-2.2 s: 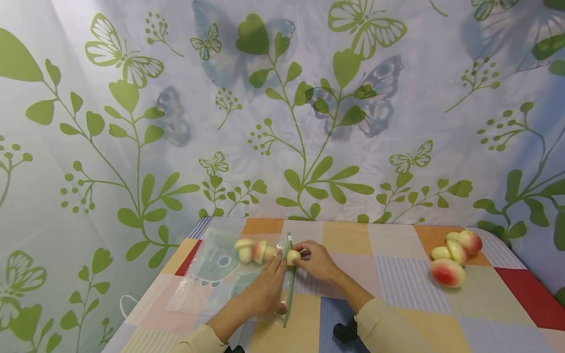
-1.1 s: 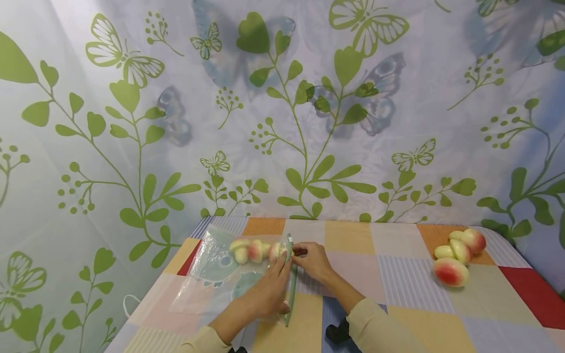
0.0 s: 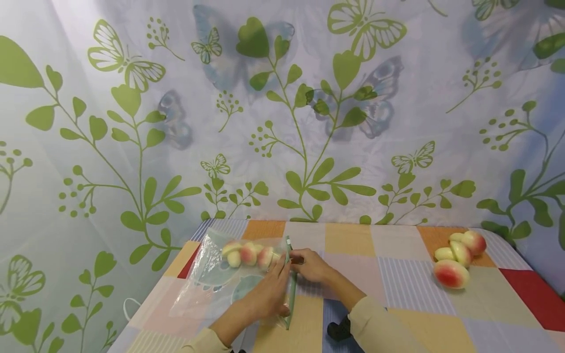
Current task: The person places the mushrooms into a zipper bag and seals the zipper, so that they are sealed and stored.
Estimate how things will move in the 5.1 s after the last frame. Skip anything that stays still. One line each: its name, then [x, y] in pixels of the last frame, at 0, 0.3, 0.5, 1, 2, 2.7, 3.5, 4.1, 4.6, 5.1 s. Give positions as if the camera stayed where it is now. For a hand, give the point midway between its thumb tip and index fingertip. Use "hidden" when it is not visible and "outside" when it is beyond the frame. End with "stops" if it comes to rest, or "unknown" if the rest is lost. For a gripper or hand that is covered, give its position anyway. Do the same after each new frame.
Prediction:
right hand: [288, 262] [288, 259] [288, 258] [294, 260] [318, 257] [342, 256] [389, 248] [432, 245] [461, 260] [463, 273]

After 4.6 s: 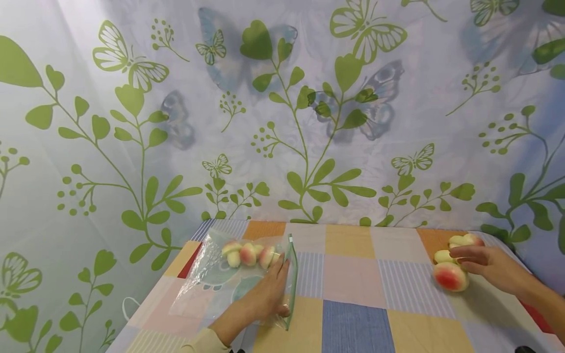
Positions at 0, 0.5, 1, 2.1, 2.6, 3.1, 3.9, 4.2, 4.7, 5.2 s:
red-capped toy mushroom: [450, 277] [450, 277] [448, 277] [445, 275] [430, 271] [410, 266] [377, 259] [367, 256] [348, 253] [332, 254]
right hand: [460, 261] [462, 274] [459, 277] [457, 280] [442, 274] [420, 269] [385, 261] [375, 258] [357, 255] [340, 257]

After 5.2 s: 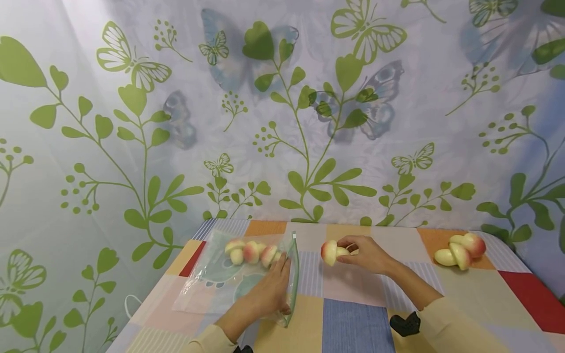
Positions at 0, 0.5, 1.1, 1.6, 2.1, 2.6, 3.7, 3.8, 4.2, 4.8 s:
red-capped toy mushroom: [333, 253] [320, 254] [303, 259] [295, 262] [290, 262] [286, 260] [271, 260] stops
right hand: [341, 255] [329, 256] [312, 260] [301, 261] [300, 262] [297, 260] [291, 263] [293, 262] [301, 259] [322, 253]

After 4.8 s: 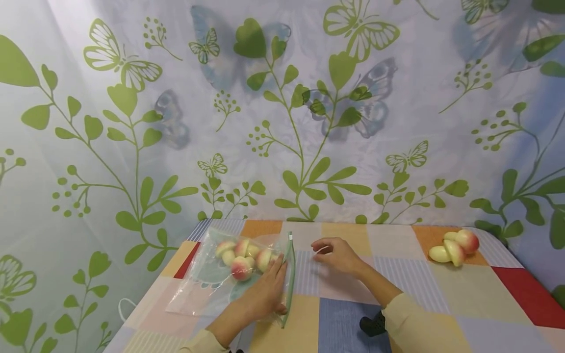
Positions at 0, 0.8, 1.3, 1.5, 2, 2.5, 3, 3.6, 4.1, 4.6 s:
yellow toy mushroom: [448, 253] [448, 253] [448, 253] [448, 253] [448, 253] [448, 253] [441, 250] [448, 252] [445, 250] [435, 246]
right hand: [318, 253] [366, 245] [390, 240] [401, 237] [422, 234] [434, 241] [440, 251] [441, 254] [442, 244] [436, 237]

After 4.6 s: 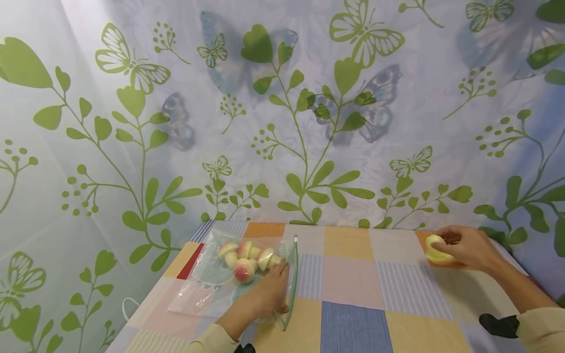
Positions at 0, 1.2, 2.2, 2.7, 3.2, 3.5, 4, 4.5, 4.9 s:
yellow toy mushroom: [439, 250] [391, 253] [361, 257] [347, 256] [326, 255] [316, 260] [304, 260] [298, 261] [291, 259]
right hand: [440, 242] [402, 248] [371, 253] [358, 253] [338, 254] [327, 258] [316, 258] [306, 260] [301, 260]

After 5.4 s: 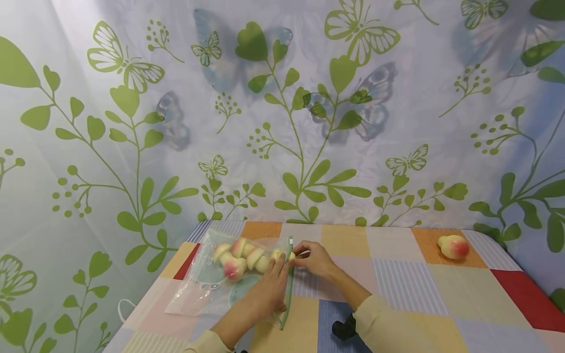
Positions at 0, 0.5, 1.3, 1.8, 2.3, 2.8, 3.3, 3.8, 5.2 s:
yellow toy mushroom: [282, 258] [279, 258] [265, 264] stops
right hand: [295, 259] [294, 258] [286, 263] [297, 259] [306, 254] [317, 250] [334, 245] [354, 240] [440, 223]

